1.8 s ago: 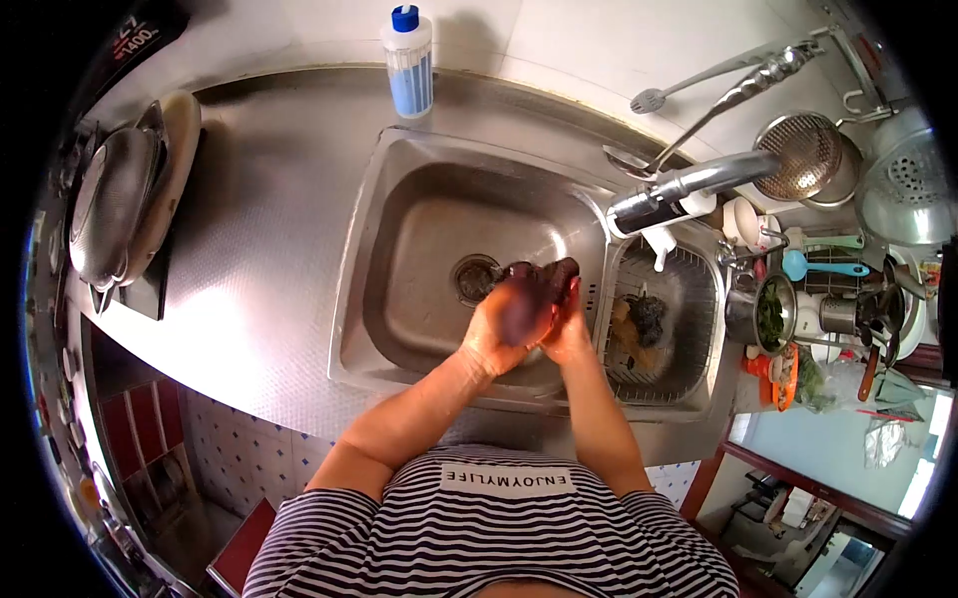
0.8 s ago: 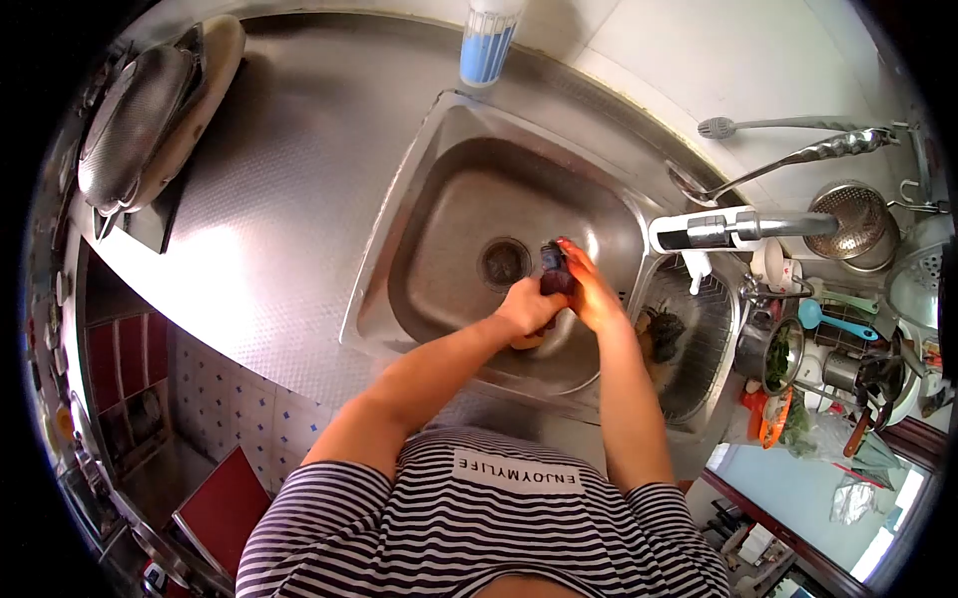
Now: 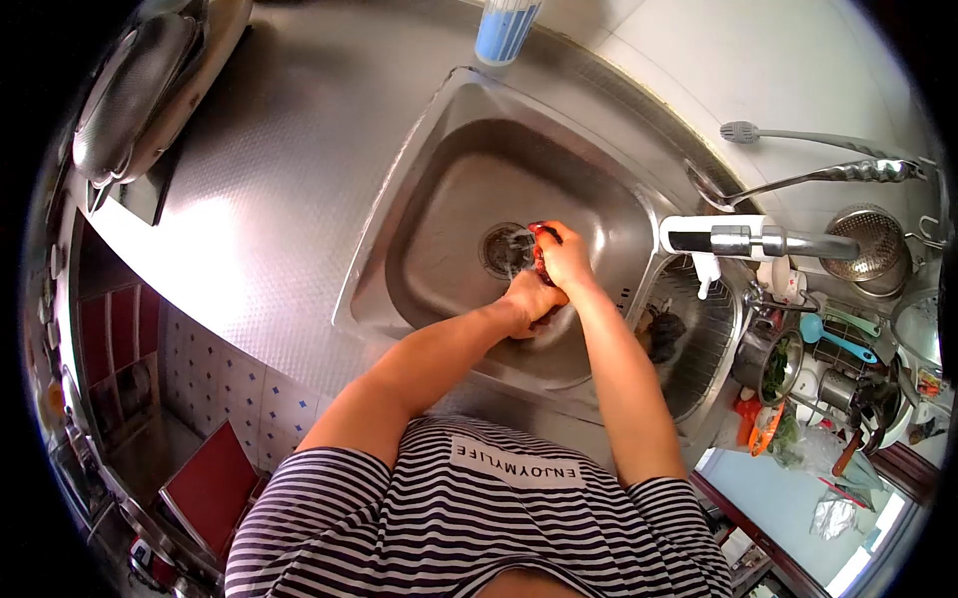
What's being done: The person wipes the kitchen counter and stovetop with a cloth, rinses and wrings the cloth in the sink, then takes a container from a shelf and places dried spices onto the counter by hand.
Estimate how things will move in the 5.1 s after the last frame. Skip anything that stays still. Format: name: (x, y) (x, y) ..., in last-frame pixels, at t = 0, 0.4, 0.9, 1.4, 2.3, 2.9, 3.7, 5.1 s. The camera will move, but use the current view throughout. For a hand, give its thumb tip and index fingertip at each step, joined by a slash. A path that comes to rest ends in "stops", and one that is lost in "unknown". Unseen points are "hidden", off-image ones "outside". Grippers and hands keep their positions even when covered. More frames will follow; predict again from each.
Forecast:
dark maroon and gray cloth: (542, 266) (563, 283) (614, 324) (542, 277) (606, 329) (539, 306) hidden (497, 415)
left hand: (569, 292)/(565, 299) (547, 298)/(544, 271) (613, 321)/(624, 340) (554, 295)/(539, 295) (616, 348)/(604, 359) (562, 325)/(554, 328) (564, 328)/(551, 342) (338, 297)/(366, 289)
right hand: (536, 232)/(528, 228) (558, 250)/(553, 249) (661, 256)/(632, 230) (553, 235)/(546, 236) (626, 243)/(602, 265) (523, 250)/(523, 266) (521, 276)/(530, 278) (721, 484)/(705, 454)

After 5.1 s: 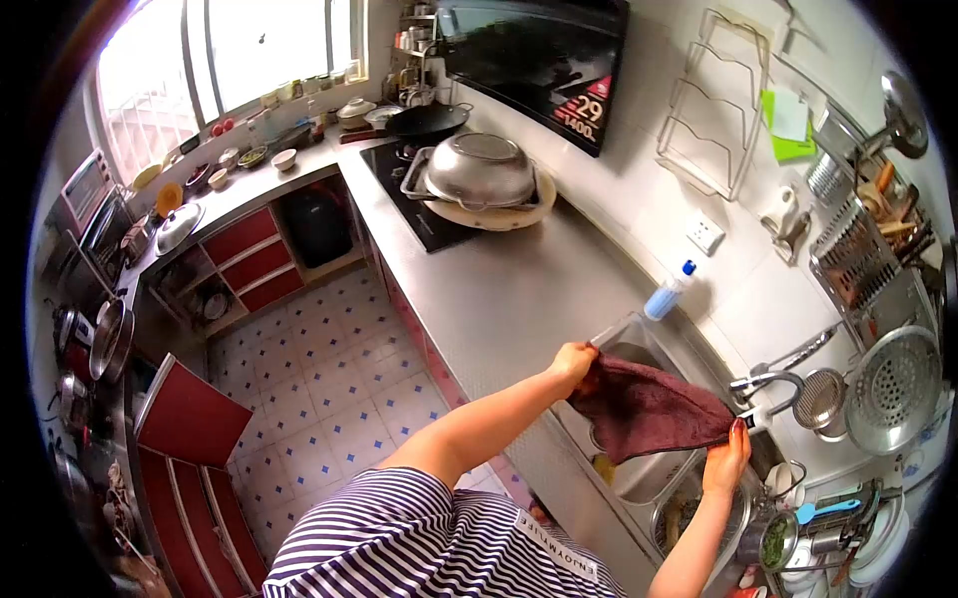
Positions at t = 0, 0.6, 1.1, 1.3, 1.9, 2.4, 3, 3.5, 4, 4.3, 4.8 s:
dark maroon and gray cloth: (647, 408) (440, 398) (383, 335) (313, 317) (253, 449) (195, 437) (115, 351) (49, 289) (64, 329) stops
left hand: (596, 348)/(600, 357) (468, 377)/(484, 368) (305, 365)/(298, 355) (217, 374)/(200, 358) (206, 465)/(211, 450) (145, 442)/(153, 437) (65, 372)/(75, 374) unknown
right hand: (740, 418)/(730, 408) (534, 296)/(534, 293) (438, 258)/(446, 269) (354, 263)/(355, 278) (189, 467)/(187, 484) (141, 404)/(152, 413) (91, 301)/(90, 300) (49, 263)/(48, 261) (97, 312)/(98, 314) (146, 266)/(152, 270) (295, 281)/(305, 280)

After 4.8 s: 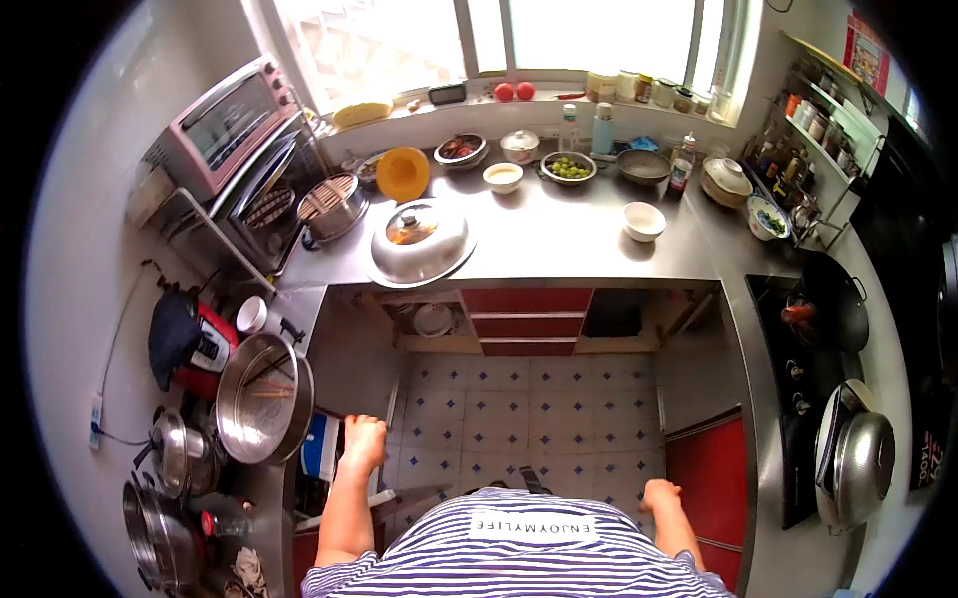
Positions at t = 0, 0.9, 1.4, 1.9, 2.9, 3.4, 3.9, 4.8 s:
slim jar of brown spice with silver lid: hidden (831, 134) (831, 134) (829, 136) (718, 205) stops
clear spice container with yellow label: hidden hidden hidden hidden (836, 145) hidden hidden (669, 147)
clear round plastic lid: hidden hidden hidden hidden (842, 133) hidden hidden (673, 135)
left hand: (397, 439)/(387, 428) (501, 287)/(491, 284) (584, 237)/(572, 242) (605, 219)/(589, 223) unknown
right hand: (638, 491)/(648, 490) (691, 256)/(693, 260) (833, 151)/(842, 152) (828, 122)/(842, 127) unknown

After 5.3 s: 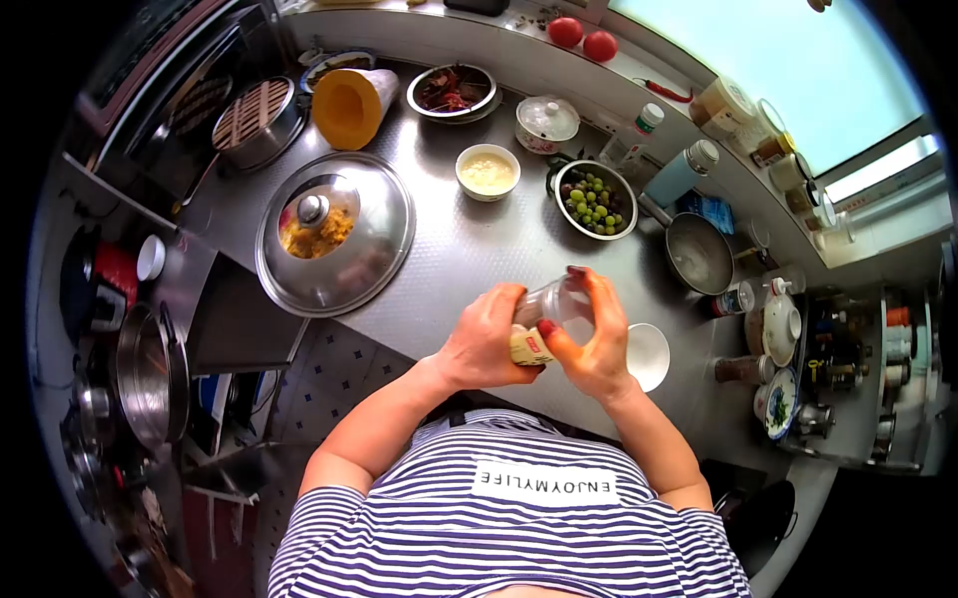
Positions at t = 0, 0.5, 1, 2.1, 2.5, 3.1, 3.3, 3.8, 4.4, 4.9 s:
clear spice container with yellow label: (548, 321) (510, 339) (514, 318) (485, 324) (490, 318) (499, 316) (499, 315) (498, 319) (496, 308) (483, 305)
clear round plastic lid: (570, 311) (613, 274) (678, 330) hidden hidden hidden hidden hidden hidden hidden
long cinnamon stick: hidden hidden hidden hidden hidden hidden hidden (507, 318) (511, 300) (564, 300)
left hand: (534, 362)/(528, 295) (472, 386)/(515, 333) (500, 363)/(499, 294) (484, 354)/(489, 292) (485, 351)/(486, 289) (492, 353)/(489, 284) (492, 352)/(492, 284) (492, 350)/(490, 282) (499, 339)/(495, 267) (476, 335)/(467, 271)
right hand: (550, 328)/(576, 275) (622, 297)/(599, 254) (671, 327)/(694, 321) (505, 344)/(496, 334) (514, 331)/(507, 315) (541, 314)/(539, 298) (536, 320)/(529, 297) (527, 334)/(534, 323) (524, 318)/(540, 307) (575, 320)/(580, 314)

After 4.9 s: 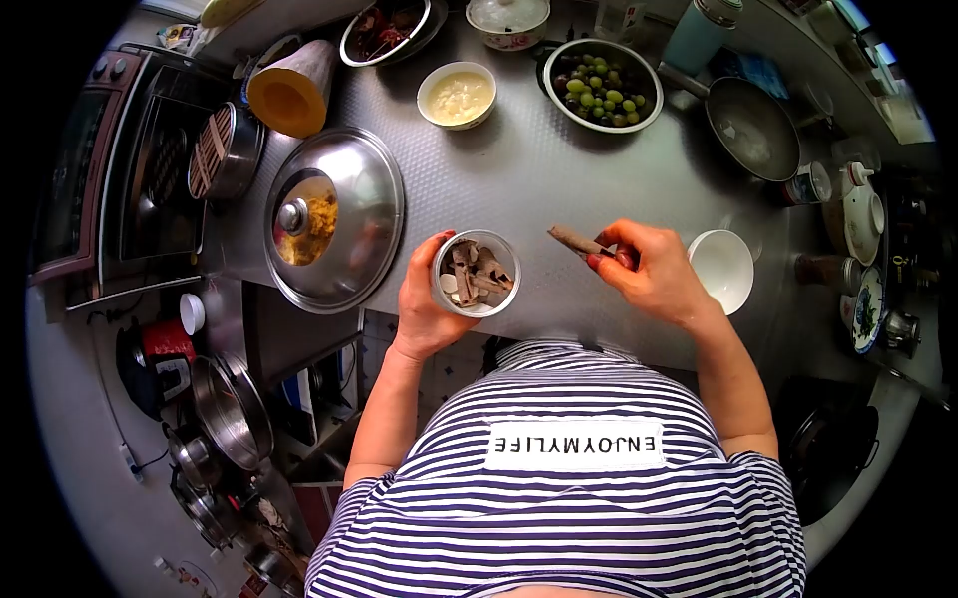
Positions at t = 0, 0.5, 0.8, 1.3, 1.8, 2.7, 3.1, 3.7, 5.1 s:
clear spice container with yellow label: (476, 274) (443, 218) (439, 220) (439, 220) (439, 220) (439, 220) (439, 220) (439, 220) (425, 221)
long cinnamon stick: (575, 242) (586, 219) (567, 247) (550, 272) (552, 273) (532, 217) stops
short thin cinnamon piece: hidden hidden hidden hidden hidden (584, 245) (583, 260) (588, 192) (588, 192)
left hand: (486, 301)/(447, 238) (484, 245)/(426, 209) (482, 297)/(461, 269) (554, 289)/(544, 277) (552, 278)/(536, 292) (579, 257)/(575, 281) (580, 263)/(581, 284) (555, 244)/(554, 228) (441, 241)/(383, 197)
right hand: (596, 266)/(603, 253) (599, 234)/(608, 225) (587, 261)/(592, 246) (577, 255)/(566, 270) (573, 257)/(570, 279) (598, 236)/(586, 257) (591, 238)/(583, 262) (617, 208)/(606, 219) (504, 196)/(504, 183)

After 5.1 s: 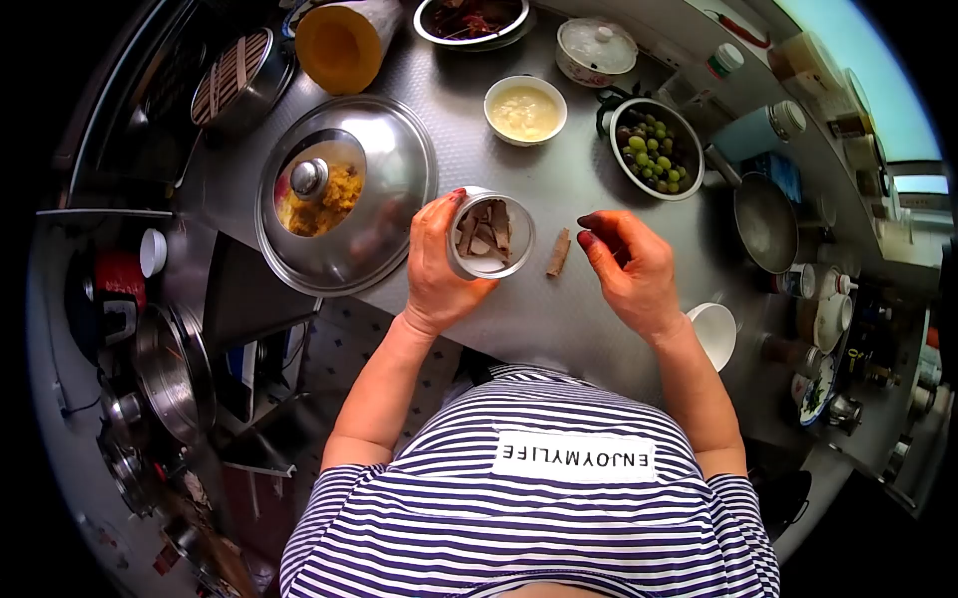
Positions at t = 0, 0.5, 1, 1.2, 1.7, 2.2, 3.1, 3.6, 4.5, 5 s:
clear spice container with yellow label: (486, 235) (501, 229) (507, 232) (516, 230) (508, 226) (523, 240) (544, 267) (527, 270) (522, 272) (522, 278)
left hand: (494, 260)/(462, 198) (501, 253)/(482, 190) (500, 256)/(500, 193) (512, 252)/(517, 200) (505, 248)/(496, 193) (517, 257)/(513, 202) (547, 294)/(561, 242) (519, 289)/(527, 233) (526, 302)/(544, 249) (523, 309)/(544, 259)
right hand: (589, 241)/(591, 229) (601, 270)/(605, 255) (619, 298)/(619, 289) (616, 305)/(616, 297) (608, 310)/(607, 302) (604, 310)/(602, 303) (550, 281)/(551, 268) (598, 286)/(608, 265) (520, 294)/(512, 284) (522, 302)/(507, 290)

